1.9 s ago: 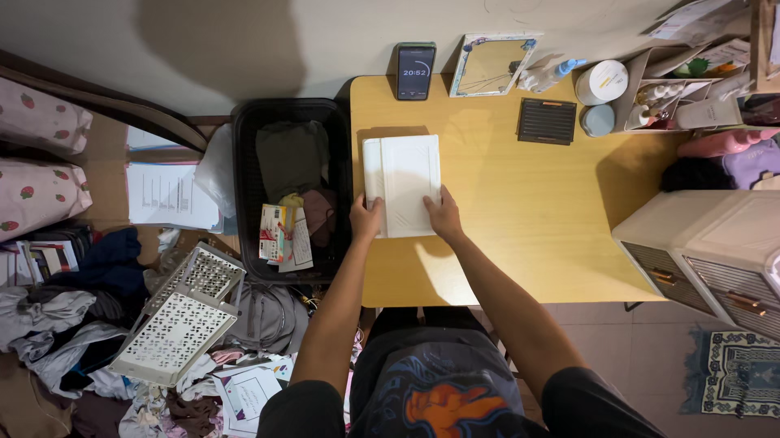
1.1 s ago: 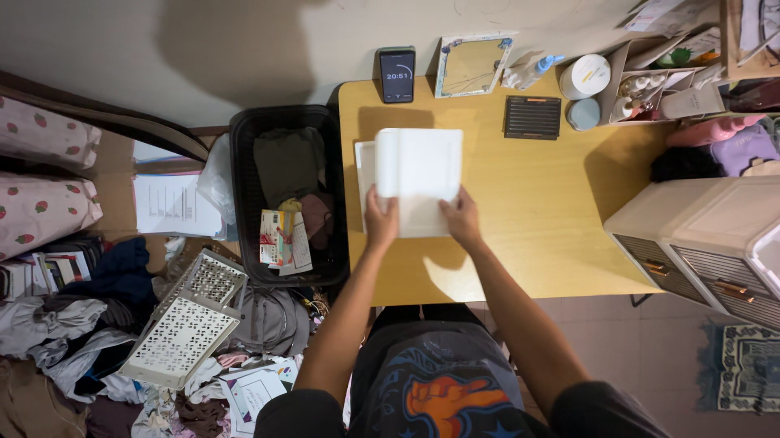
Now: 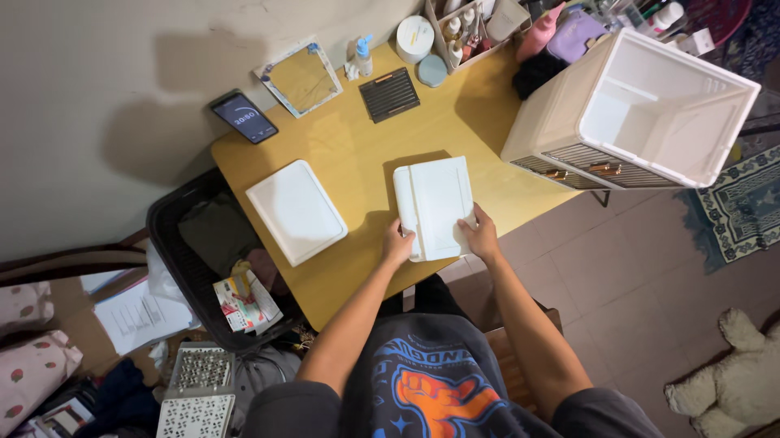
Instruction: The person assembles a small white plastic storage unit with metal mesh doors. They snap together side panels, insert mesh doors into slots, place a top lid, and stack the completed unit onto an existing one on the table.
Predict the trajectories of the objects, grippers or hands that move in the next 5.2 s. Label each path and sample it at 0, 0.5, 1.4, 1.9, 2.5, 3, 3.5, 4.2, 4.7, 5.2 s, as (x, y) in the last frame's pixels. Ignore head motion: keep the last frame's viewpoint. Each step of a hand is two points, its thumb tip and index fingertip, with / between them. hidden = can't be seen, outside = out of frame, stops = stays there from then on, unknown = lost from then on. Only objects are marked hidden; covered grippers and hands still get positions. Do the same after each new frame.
white foldable plastic storage box: (435, 208) (422, 210) (420, 200) (421, 202) (433, 201) (432, 196) (432, 201) (435, 204) (434, 206) (452, 222)
left hand: (413, 234)/(406, 218) (400, 235)/(390, 215) (403, 237)/(387, 213) (402, 236)/(392, 215) (419, 229)/(414, 211) (413, 212)/(418, 205) (409, 199)/(415, 188) (417, 172)/(410, 152) (419, 160)/(432, 144) (436, 199)/(435, 191)
right hand: (460, 221)/(467, 202) (446, 224)/(453, 203) (405, 239)/(418, 205) (460, 222)/(463, 207) (469, 225)/(485, 209) (473, 233)/(479, 218) (478, 230)/(481, 215) (491, 217)/(484, 204) (479, 199)/(467, 186) (443, 214)/(443, 201)

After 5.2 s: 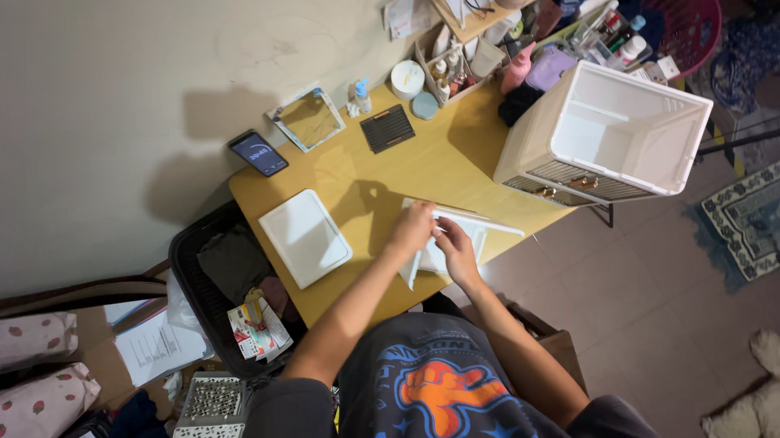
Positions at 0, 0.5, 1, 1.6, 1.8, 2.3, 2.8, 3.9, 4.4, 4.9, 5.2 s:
white foldable plastic storage box: (446, 240) (430, 225) (434, 232) (474, 244) (481, 258) (478, 272) (481, 279) (479, 268) (473, 283) (483, 267) (482, 267)
left hand: (431, 220)/(430, 212) (455, 231)/(443, 224) (398, 221)/(389, 185) (409, 241)/(403, 227) (427, 252)/(417, 234) (430, 269)/(413, 249) (433, 268)/(421, 247) (436, 252)/(429, 213) (444, 248)/(444, 221) (451, 237)/(448, 209) (460, 239)/(456, 211)
right hand: (436, 232)/(437, 221) (460, 214)/(450, 222) (497, 193)/(469, 196) (488, 218)/(460, 205) (485, 233)/(452, 218) (484, 250)/(453, 232) (481, 257)/(460, 238) (501, 228)/(471, 221) (504, 221)/(468, 221) (510, 213)/(474, 216) (513, 214)/(474, 219)

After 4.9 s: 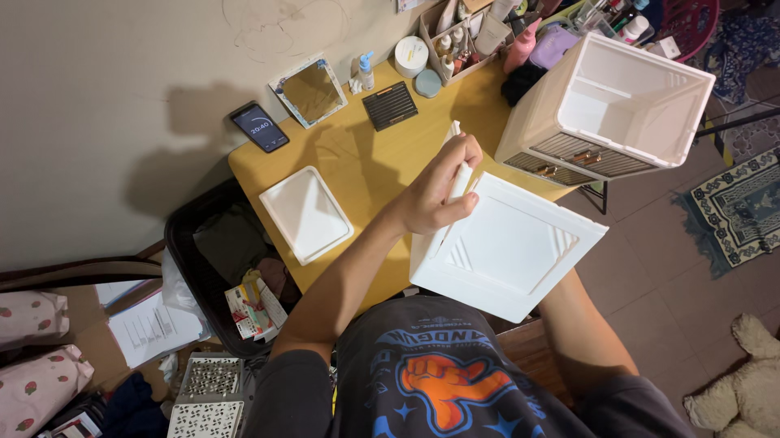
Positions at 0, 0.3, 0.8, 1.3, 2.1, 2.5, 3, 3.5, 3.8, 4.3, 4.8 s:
white foldable plastic storage box: (497, 236) (496, 236) (499, 238) (496, 249) (489, 245) (483, 233) (482, 225) (478, 173) (470, 179) (471, 168) (479, 160)
left hand: (471, 200)/(468, 172) (480, 203)/(476, 175) (489, 213)/(476, 177) (483, 229)/(468, 196) (485, 230)/(474, 200) (483, 237)/(477, 191) (484, 240)/(484, 193) (445, 170)/(439, 148) (425, 172)/(426, 158) (418, 189)/(420, 180) (422, 202)/(419, 176)
right hand: (523, 185)/(485, 190) (525, 186)/(485, 193) (526, 186)/(481, 197) (540, 184)/(485, 206) (498, 223)/(480, 202) (472, 229)/(482, 198) (471, 230)/(479, 208) (431, 243)/(446, 242) (426, 267)/(433, 245) (505, 172)/(521, 156) (510, 156)/(528, 134)

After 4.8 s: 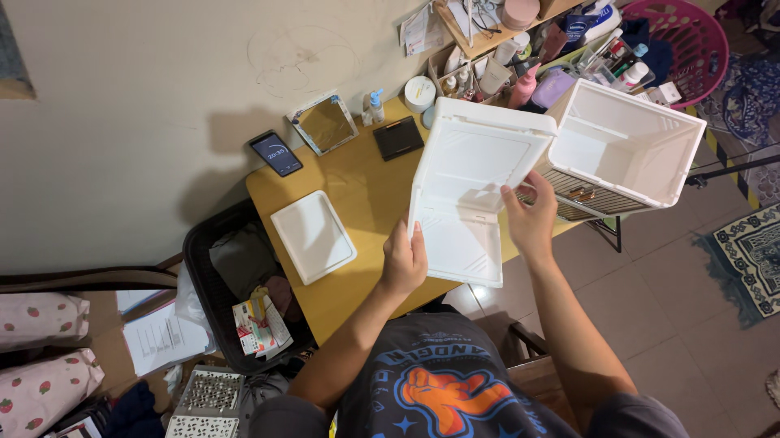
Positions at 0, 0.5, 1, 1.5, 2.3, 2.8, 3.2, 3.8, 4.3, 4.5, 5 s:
white foldable plastic storage box: (473, 191) (466, 189) (463, 195) (456, 192) (462, 206) (460, 227) (478, 220) (496, 192) stops
left hand: (417, 228)/(415, 204) (416, 235)/(411, 205) (406, 241)/(404, 219) (398, 247)/(395, 225) (405, 263)/(395, 237) (423, 303)/(386, 244) (444, 311)/(412, 256) (451, 246)/(415, 182) (431, 207)/(426, 183) (433, 208)/(428, 183) (438, 236)/(425, 181)
right hand: (504, 189)/(521, 169) (489, 190)/(519, 169) (500, 191)/(493, 190) (496, 211)/(488, 196) (462, 243)/(481, 216) (477, 263)/(492, 230) (495, 263)/(509, 222) (523, 225)/(521, 185) (523, 219)/(518, 178) (529, 216)/(520, 171) (534, 213)/(517, 175)

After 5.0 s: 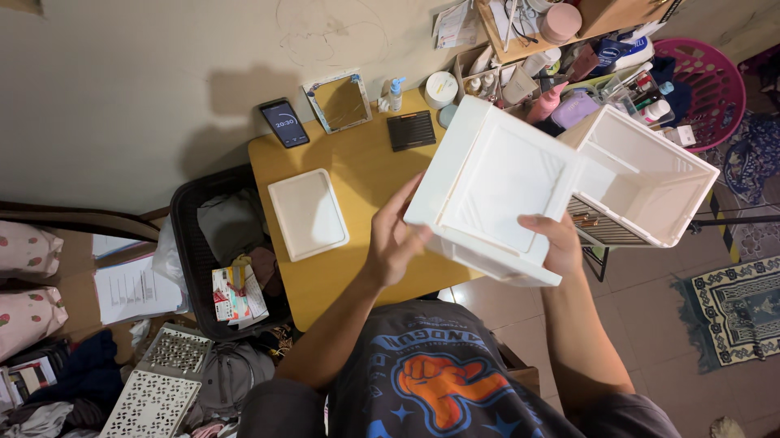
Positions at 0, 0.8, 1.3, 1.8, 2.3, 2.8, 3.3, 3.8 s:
white foldable plastic storage box: (496, 191) (472, 207) (479, 204) (463, 205) (455, 185) (474, 201) (492, 206) (492, 210)
left hand: (429, 230)/(425, 172) (444, 262)/(430, 221) (442, 269)/(430, 230) (419, 251)/(399, 209) (422, 251)/(396, 221) (434, 272)/(414, 257) (440, 283)/(435, 282) (435, 286)/(432, 283)
right hand: (527, 221)/(517, 182) (491, 220)/(482, 202) (512, 227)/(502, 202) (540, 260)/(507, 234) (523, 256)/(494, 238) (503, 275)/(496, 253) (505, 278)/(502, 241) (498, 283)/(493, 246)

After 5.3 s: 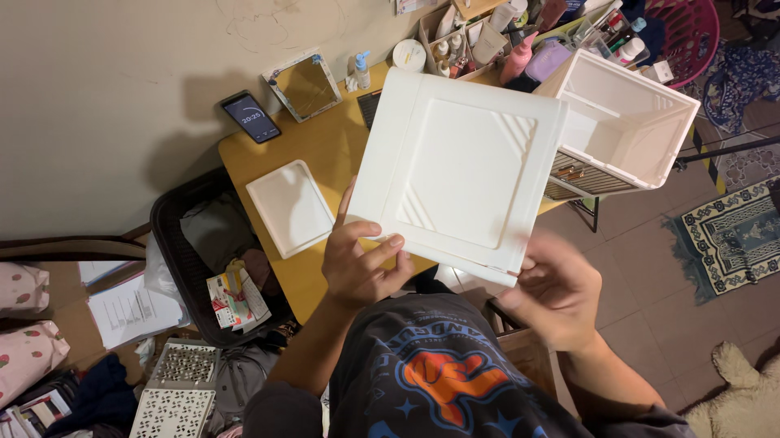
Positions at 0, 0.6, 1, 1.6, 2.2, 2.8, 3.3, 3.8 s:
white foldable plastic storage box: (457, 174) (464, 172) (464, 170) (435, 207) (447, 220) (456, 276) (440, 242) (438, 245)
left hand: (402, 243)/(401, 238) (407, 242)/(411, 241) (413, 242)/(415, 242) (452, 230)/(425, 168) (457, 212)/(445, 203) (433, 219)/(447, 218) (406, 235)/(431, 213) (398, 262)/(441, 224)
right hand: (502, 287)/(512, 243) (496, 282)/(510, 271) (498, 275)/(511, 266) (490, 220)/(490, 204) (482, 211)/(482, 163) (473, 227)/(464, 206) (493, 205)/(484, 198) (486, 223)/(486, 215)

